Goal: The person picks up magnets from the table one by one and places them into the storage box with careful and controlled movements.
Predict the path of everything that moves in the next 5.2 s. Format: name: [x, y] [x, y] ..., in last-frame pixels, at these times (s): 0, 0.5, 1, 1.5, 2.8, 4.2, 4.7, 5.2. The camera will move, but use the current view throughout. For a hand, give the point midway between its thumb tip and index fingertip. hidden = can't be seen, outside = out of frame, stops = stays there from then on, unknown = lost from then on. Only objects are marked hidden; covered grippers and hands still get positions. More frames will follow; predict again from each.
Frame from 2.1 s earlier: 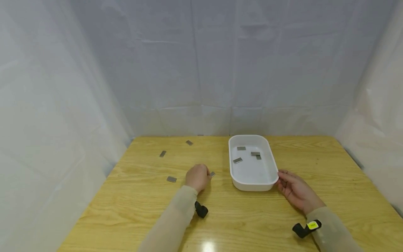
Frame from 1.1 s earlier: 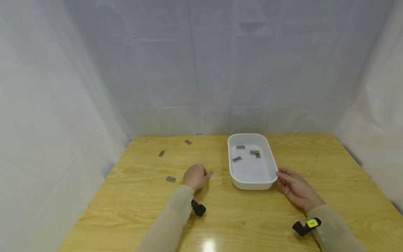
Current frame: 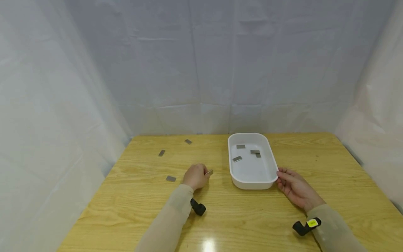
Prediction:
small gray rectangular magnet: [210, 172] [207, 170] [205, 172] [204, 172] hidden [208, 167] [212, 164] [223, 159]
left hand: [204, 174] [201, 170] [203, 169] [201, 170] [202, 172] [204, 167] [208, 164] [218, 160]

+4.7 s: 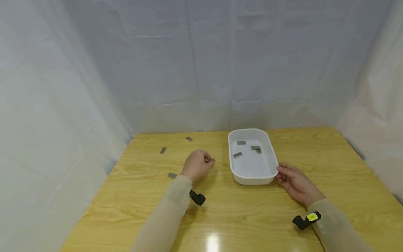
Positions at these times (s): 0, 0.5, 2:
small gray rectangular magnet: [212, 160] [223, 156] hidden
left hand: [208, 161] [219, 157] [244, 150]

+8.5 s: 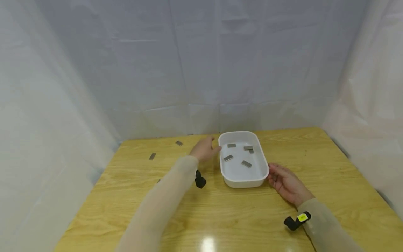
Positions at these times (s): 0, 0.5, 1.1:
left hand: [213, 142] [216, 152] [216, 155]

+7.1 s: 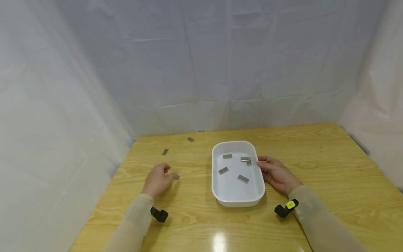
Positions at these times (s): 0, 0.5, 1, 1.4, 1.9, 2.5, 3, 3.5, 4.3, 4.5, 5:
small gray rectangular magnet: [176, 177] [176, 177] [176, 177] [176, 177] [178, 176] [191, 173] [195, 172] stops
left hand: [170, 169] [172, 174] [172, 176] [172, 176] [173, 176] [185, 174] [191, 171] [191, 168] [191, 170] stops

